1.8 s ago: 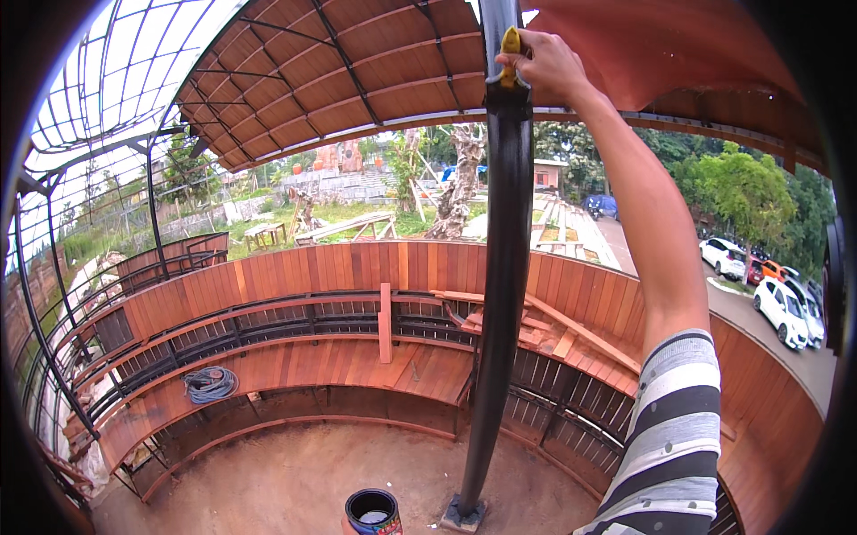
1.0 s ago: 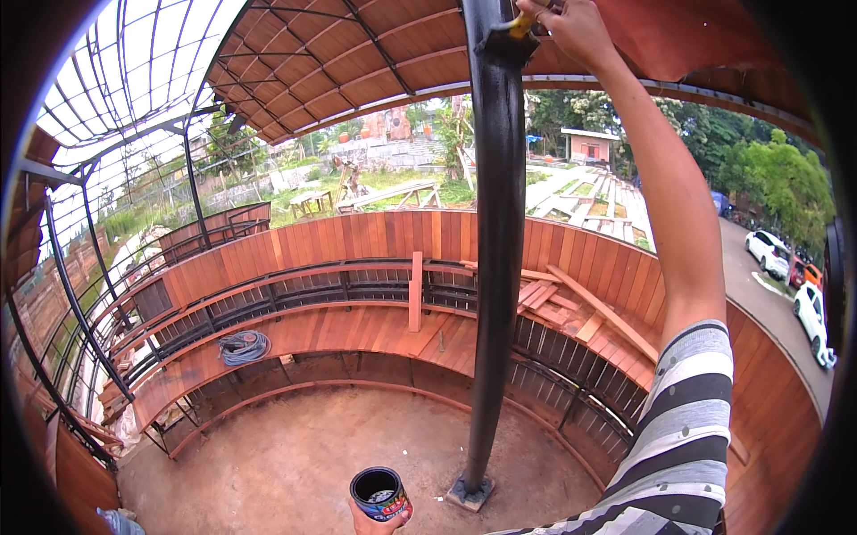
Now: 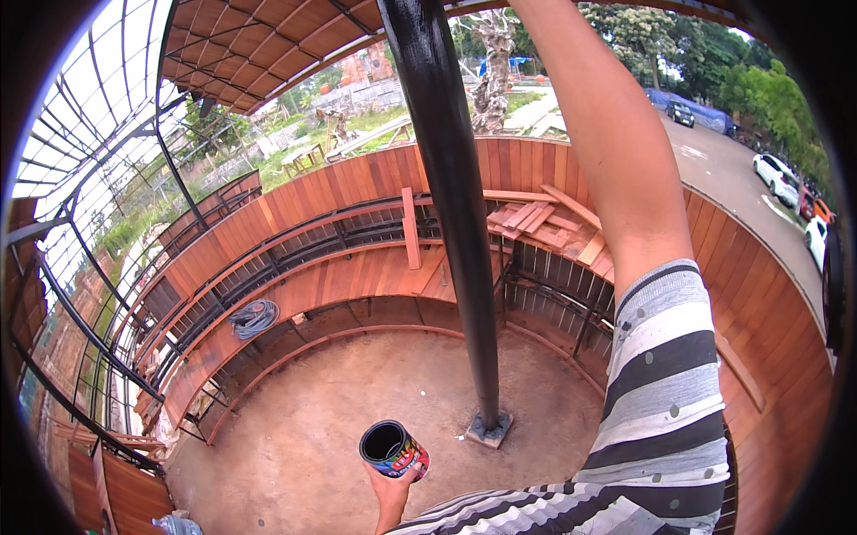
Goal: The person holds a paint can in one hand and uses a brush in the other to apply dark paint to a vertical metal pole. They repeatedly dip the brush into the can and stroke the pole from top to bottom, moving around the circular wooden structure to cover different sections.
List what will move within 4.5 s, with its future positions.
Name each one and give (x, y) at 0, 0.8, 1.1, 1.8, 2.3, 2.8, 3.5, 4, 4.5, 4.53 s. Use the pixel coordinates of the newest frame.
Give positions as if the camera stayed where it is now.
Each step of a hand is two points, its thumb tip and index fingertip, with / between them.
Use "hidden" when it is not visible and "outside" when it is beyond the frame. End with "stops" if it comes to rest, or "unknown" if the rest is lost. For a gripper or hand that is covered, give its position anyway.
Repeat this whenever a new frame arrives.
open paint can: (392, 451) (411, 448) (416, 452) (404, 452) (405, 448) (429, 467) (468, 420) (468, 386) (447, 408) (447, 409)
yellow-handled paintbrush: hidden hidden (508, 285) (459, 268) (430, 417) (421, 475) (510, 393) (512, 334) (488, 198) (485, 185)
left hand: (419, 466)/(375, 446) (439, 463)/(394, 442) (443, 469)/(401, 447) (434, 469)/(390, 450) (422, 471)/(371, 444) (443, 487)/(398, 452) (489, 442)/(445, 411) (495, 405)/(450, 383) (475, 427)/(429, 408) (472, 430)/(425, 411)
right hand: outside outside (534, 274)/(522, 283) (464, 295)/(455, 283) (449, 423)/(450, 409) (432, 478)/(415, 468) (529, 378)/(529, 380) (530, 327)/(527, 332) (543, 156)/(534, 163) (539, 178)/(529, 186)

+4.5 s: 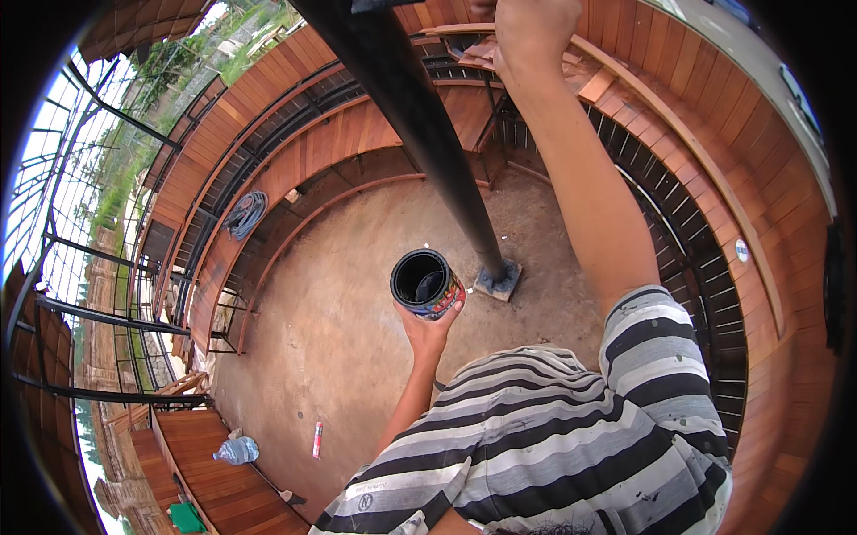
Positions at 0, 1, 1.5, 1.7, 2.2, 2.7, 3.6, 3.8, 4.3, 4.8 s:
open paint can: (426, 284) (409, 319) (422, 302) (448, 303) (470, 332) (472, 382) (513, 252) (524, 237) (547, 253) (542, 251)
yellow-handled paintbrush: (396, 3) (501, 193) (445, 62) (494, 188) outside (503, 180) (491, 129) (551, 136) (572, 238) (557, 232)
left hand: (456, 307)/(402, 287) (441, 337)/(399, 314) (466, 307)/(411, 309) (494, 303)/(437, 315) (512, 316)/(447, 344) (507, 369)/(446, 396) (553, 240)/(497, 271) (558, 232)/(501, 251) (571, 251)/(519, 268) (567, 263)/(510, 269)
right hand: outside (516, 183)/(512, 193) (483, 47)/(473, 59) (503, 166)/(503, 177) outside (508, 153)/(506, 169) (504, 104)/(496, 112) (565, 108)/(548, 110) (582, 235)/(567, 233) (569, 230)/(553, 225)

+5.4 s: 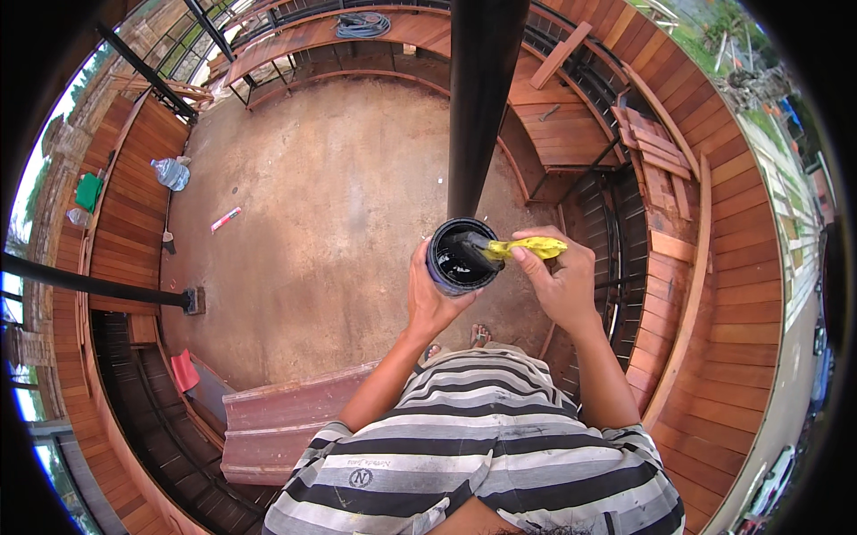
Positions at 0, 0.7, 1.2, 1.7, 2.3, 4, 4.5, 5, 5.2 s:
open paint can: (463, 257) (449, 210) (405, 265) (405, 271) (381, 271) (358, 272) (397, 279) (406, 283) (417, 291)
yellow-handled paintbrush: (502, 249) outside (526, 27) (514, 11) hidden hidden (496, 204) (534, 88) (509, 187)
left hand: (477, 291)/(428, 237) (475, 247)/(417, 200) (437, 289)/(381, 261) (440, 295)/(381, 267) (420, 290)/(361, 267) (394, 288)/(334, 273) (438, 288)/(371, 281) (449, 294)/(385, 286) (455, 306)/(399, 296)
right hand: (515, 248)/(519, 235) outside (543, 43)/(549, 20) (532, 68)/(537, 43) unknown

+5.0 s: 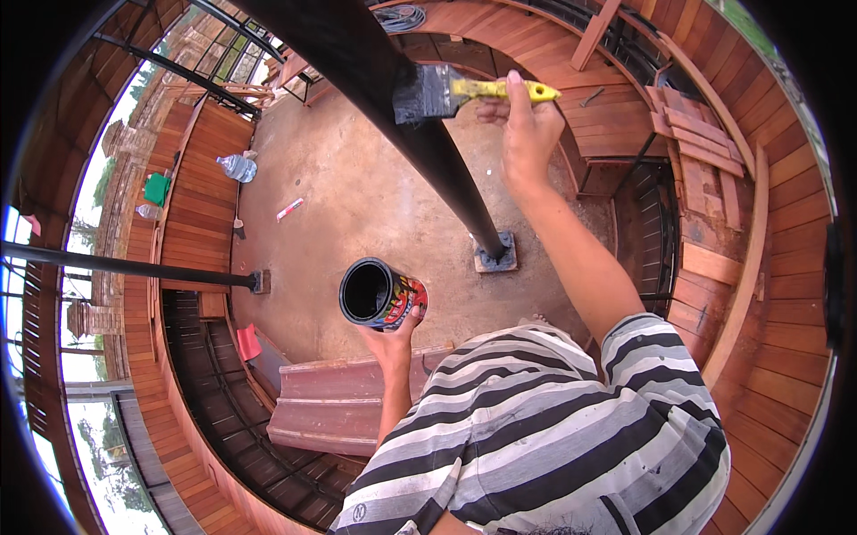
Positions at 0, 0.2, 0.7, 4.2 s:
open paint can: (379, 294) (391, 301) (419, 302) (333, 183)
yellow-handled paintbrush: (467, 90) (505, 192) (457, 80) outside
left hand: (417, 307)/(364, 295) (426, 317)/(376, 304) (456, 319)/(407, 305) (328, 212)/(333, 167)
right hand: (514, 74)/(497, 87) (521, 177)/(517, 191) (487, 57)/(480, 70) (216, 16)/(203, 18)

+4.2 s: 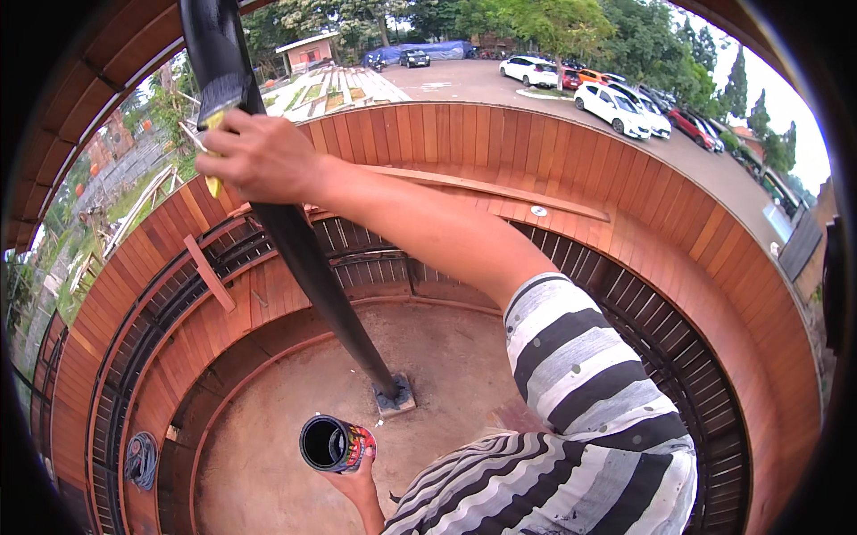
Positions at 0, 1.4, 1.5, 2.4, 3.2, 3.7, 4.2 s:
open paint can: (335, 444) (412, 405) (425, 404) (438, 430) (355, 451) (356, 401) (380, 426)
yellow-handled paintbrush: (217, 123) (430, 398) (441, 394) (446, 434) (348, 442) (405, 345) (385, 391)
left hand: (369, 451)/(314, 447) (441, 418)/(373, 408) (446, 417)/(385, 404) (462, 446)/(406, 419) (372, 476)/(325, 441) (375, 422)/(329, 396) (394, 437)/(364, 424)
right hand: (221, 167)/(213, 163) (447, 405)/(437, 393) (454, 402)/(441, 390) (465, 436)/(443, 433) (360, 446)/(358, 431) (427, 341)/(423, 342) (393, 399)/(386, 393)

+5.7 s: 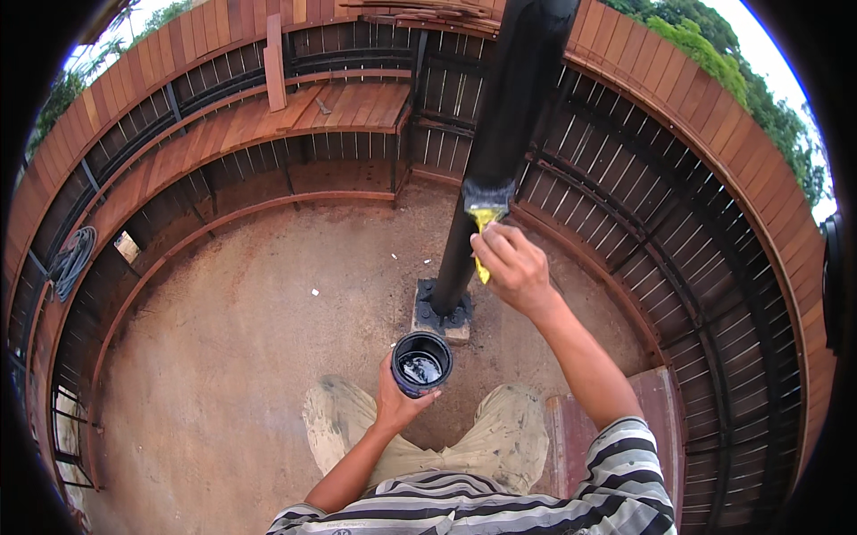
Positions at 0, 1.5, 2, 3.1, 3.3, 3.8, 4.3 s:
open paint can: (420, 364) (387, 376) (382, 384) (371, 375) (379, 378) (403, 393) (420, 395)
yellow-handled paintbrush: (485, 221) (537, 62) hidden (467, 288) (456, 364) (411, 397) (439, 401)
left hand: (439, 393)/(396, 350) (415, 403)/(363, 363) (409, 411)/(360, 372) (387, 402)/(330, 361) (393, 402)/(337, 360) (410, 409)/(370, 364) (422, 411)/(389, 369)
right hand: (487, 252)/(477, 236) (540, 100)/(535, 80) unknown

